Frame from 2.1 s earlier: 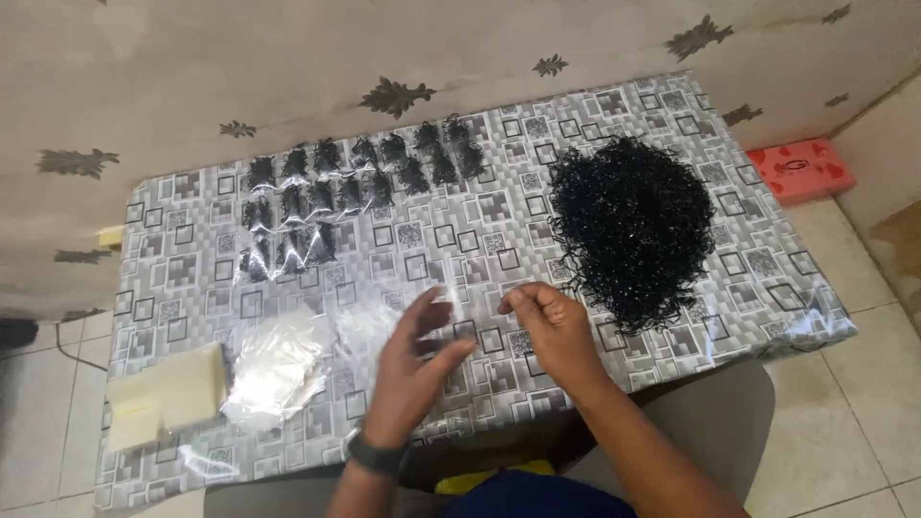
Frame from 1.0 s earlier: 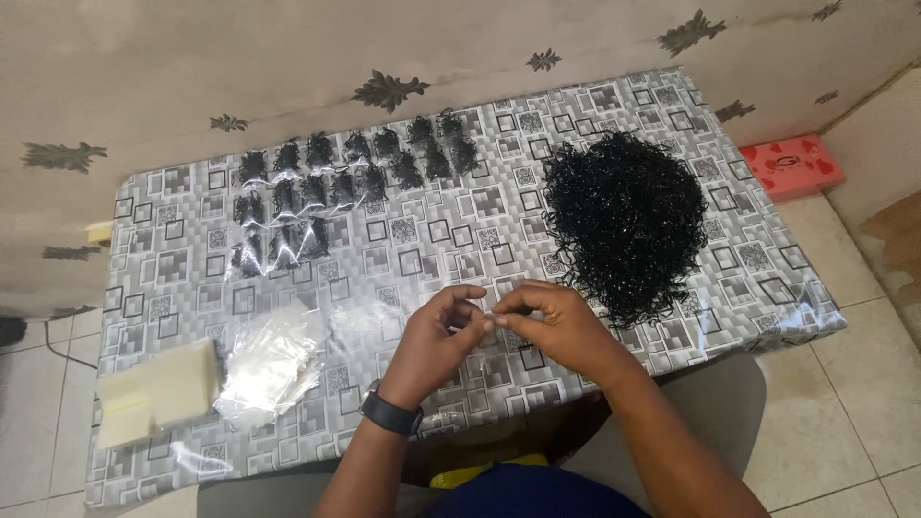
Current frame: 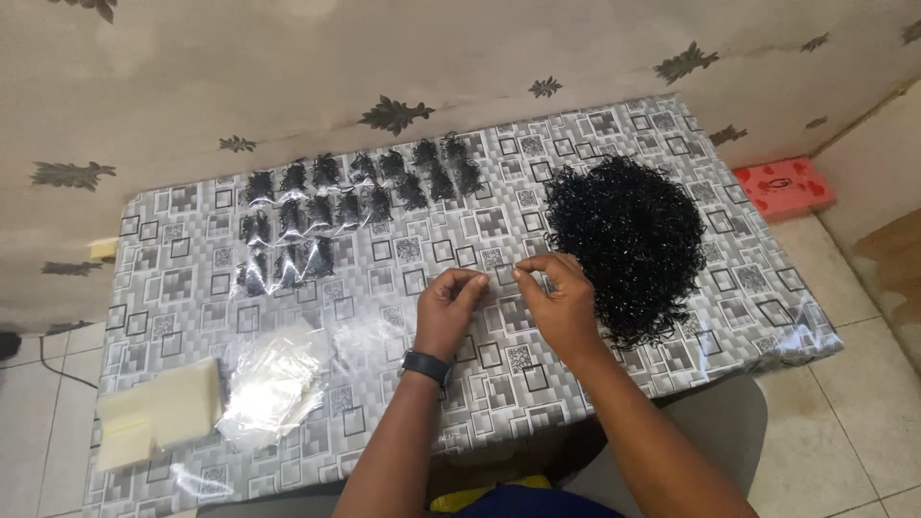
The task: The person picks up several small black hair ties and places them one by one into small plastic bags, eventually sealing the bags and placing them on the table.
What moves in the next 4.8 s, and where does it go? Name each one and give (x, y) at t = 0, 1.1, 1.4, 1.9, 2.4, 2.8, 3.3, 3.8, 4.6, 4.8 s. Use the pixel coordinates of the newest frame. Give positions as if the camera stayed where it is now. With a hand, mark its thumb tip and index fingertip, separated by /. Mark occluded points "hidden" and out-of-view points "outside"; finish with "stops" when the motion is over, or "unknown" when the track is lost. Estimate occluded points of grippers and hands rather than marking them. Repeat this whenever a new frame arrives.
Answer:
small clear plastic bag: (499, 285) (481, 288) (485, 297) (473, 293) (458, 284) (454, 279) (457, 285) (496, 297) stops
left hand: (485, 278)/(486, 277) (478, 295)/(467, 253) (509, 319)/(490, 259) (488, 300)/(474, 266) (474, 288)/(458, 261) (468, 285)/(453, 255) (476, 293)/(455, 255) (492, 312)/(472, 263) stops
right hand: (517, 273)/(516, 267) (494, 292)/(482, 278) (508, 294)/(492, 285) (534, 335)/(528, 312) (509, 334)/(505, 312) (503, 335)/(500, 313) (511, 340)/(508, 318) (515, 303)/(519, 283) (517, 290)/(520, 289) (514, 292)/(513, 288)

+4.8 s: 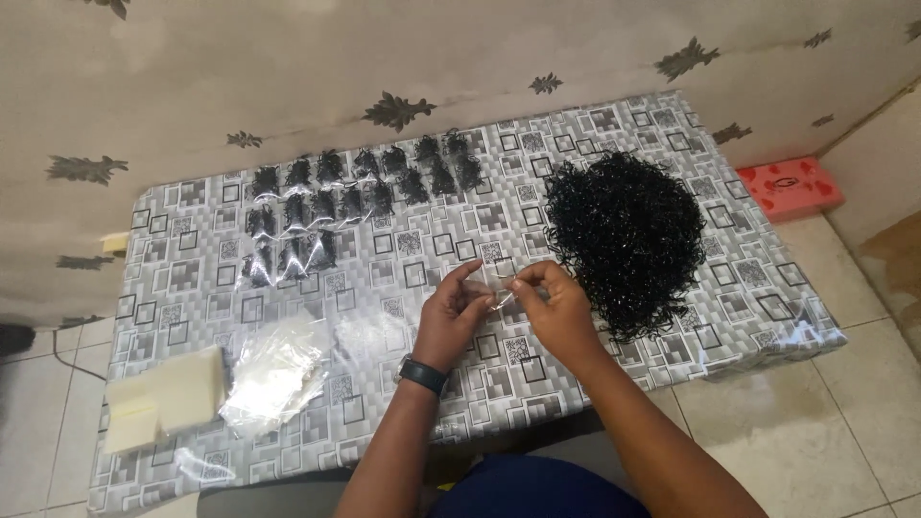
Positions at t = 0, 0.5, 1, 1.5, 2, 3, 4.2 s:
small clear plastic bag: (498, 295) (487, 286) (487, 290) (488, 290) (480, 300) (456, 293) (461, 292)
left hand: (490, 302)/(478, 261) (477, 294)/(477, 261) (499, 320)/(481, 266) (496, 315)/(465, 256) (498, 313)/(490, 271) (485, 296)/(455, 254) (488, 302)/(462, 258)
right hand: (515, 285)/(514, 281) (492, 294)/(494, 280) (501, 297)/(486, 287) (505, 297)/(490, 275) (491, 306)/(478, 295) (579, 282)/(582, 268) (502, 269)/(490, 264)

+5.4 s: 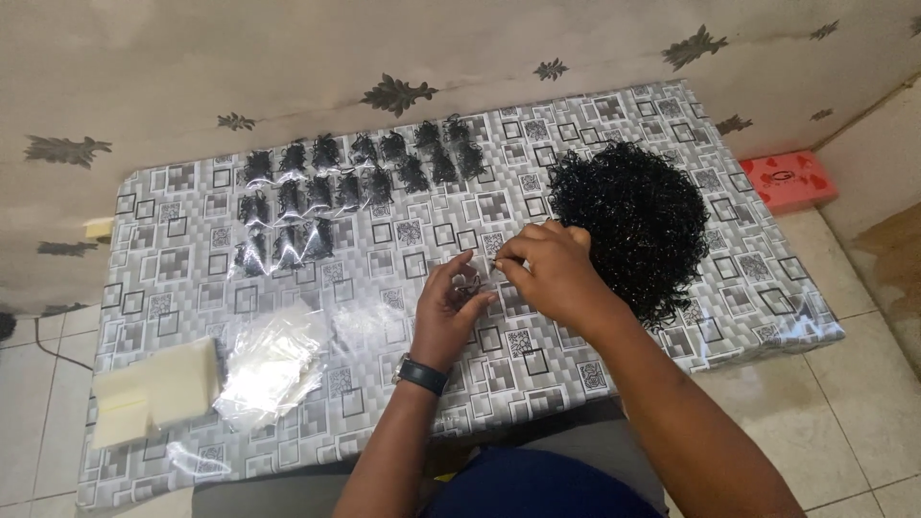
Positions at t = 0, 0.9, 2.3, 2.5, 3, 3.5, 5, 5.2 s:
small clear plastic bag: (466, 285) (448, 281) (463, 282) (462, 283) (427, 268) (449, 277) (463, 285) (462, 283)
left hand: (495, 297)/(469, 251) (474, 283)/(442, 245) (486, 292)/(458, 250) (487, 293)/(457, 251) (443, 260)/(412, 233) (476, 280)/(446, 244) (487, 297)/(458, 251) (485, 295)/(455, 250)
right hand: (504, 267)/(500, 264) (609, 231)/(627, 194) (493, 258)/(484, 255) (491, 258)/(482, 251) (493, 309)/(487, 291) (597, 253)/(594, 246) (487, 258)/(471, 233) (485, 269)/(466, 235)

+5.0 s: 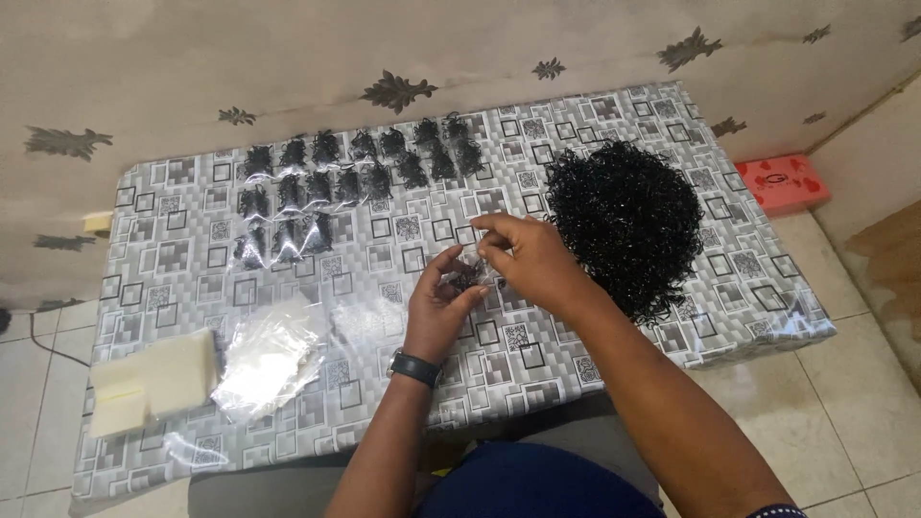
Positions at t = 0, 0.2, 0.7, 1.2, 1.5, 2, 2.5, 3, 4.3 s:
black hair tie: hidden hidden hidden (560, 255) (518, 238) (484, 263) hidden hidden hidden
left hand: (485, 290)/(457, 245) (484, 288)/(454, 244) (474, 282)/(461, 256) (481, 294)/(469, 261) (484, 299)/(480, 264) (485, 304)/(480, 267) (465, 280)/(460, 259) (473, 283)/(466, 267) (475, 286)/(462, 259)
right hand: (486, 251)/(470, 225) (484, 260)/(465, 227) (503, 263)/(495, 245) (587, 245)/(580, 240) (531, 246)/(529, 231) (496, 253)/(476, 247) (495, 294)/(488, 259) (578, 252)/(569, 249) (568, 260)/(571, 241)

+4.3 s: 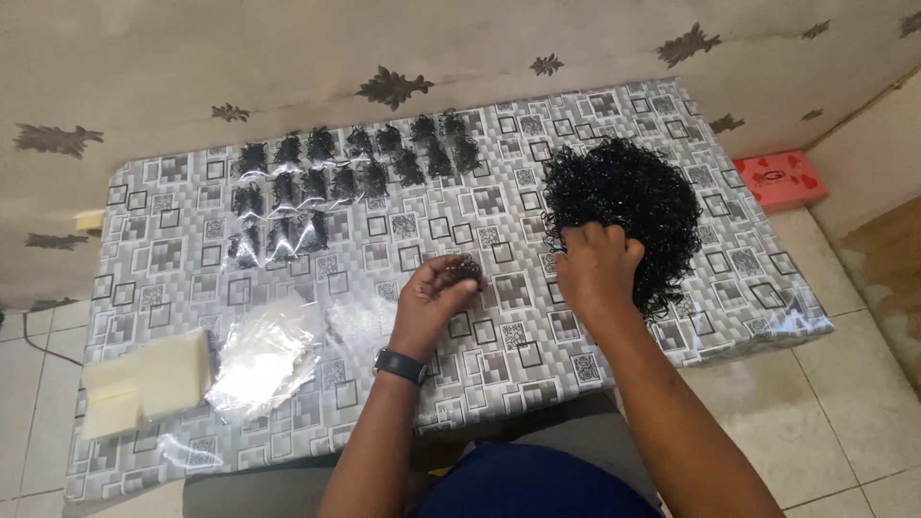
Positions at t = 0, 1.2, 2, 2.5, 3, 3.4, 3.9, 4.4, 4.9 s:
small clear plastic bag: (462, 273) (473, 285) (475, 287) (471, 281) (477, 288) (480, 287) (469, 282) (460, 274) (472, 281)
black hair tie: hidden (479, 262) (500, 224) (500, 224) (500, 224) (500, 224) (500, 224) (505, 235) (510, 245)
left hand: (473, 284)/(459, 257) (490, 298)/(479, 262) (489, 300)/(482, 267) (481, 292)/(471, 264) (492, 301)/(485, 265) (492, 301)/(485, 264) (480, 292)/(475, 259) (457, 273)/(461, 264) (486, 296)/(476, 269)
right hand: (566, 258)/(569, 239) (512, 265)/(483, 255) (502, 283)/(472, 264) (575, 254)/(568, 248) (522, 251)/(520, 235) (499, 260)/(483, 254) (514, 263)/(491, 239) (492, 273)/(490, 244) (508, 259)/(506, 240)

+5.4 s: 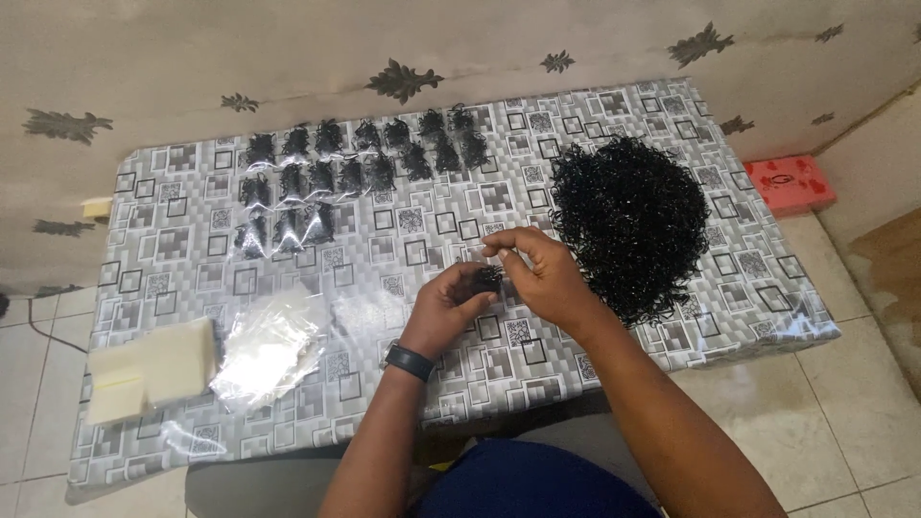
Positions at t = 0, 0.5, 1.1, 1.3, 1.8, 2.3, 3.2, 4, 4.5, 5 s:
small clear plastic bag: (485, 279) (466, 278) (479, 283) (484, 288) (484, 287) (482, 285) (352, 219) (345, 212) hidden hidden
black hair tie: hidden hidden (547, 254) (499, 258) hidden hidden hidden hidden hidden hidden
left hand: (493, 297)/(489, 267) (468, 273)/(469, 265) (489, 295)/(479, 266) (498, 303)/(492, 273) (499, 301)/(490, 266) (500, 299)/(490, 262) (370, 227)/(345, 202) (426, 269)/(398, 232) (422, 242)/(386, 201) (436, 218)/(414, 183)
right hand: (503, 254)/(484, 248) (506, 318)/(511, 292) (554, 262)/(553, 254) (506, 264)/(506, 252) (514, 273)/(494, 274) (517, 271)/(480, 263) (523, 292)/(548, 264) (557, 294)/(581, 263) (524, 278)/(541, 243) (531, 268)/(550, 241)

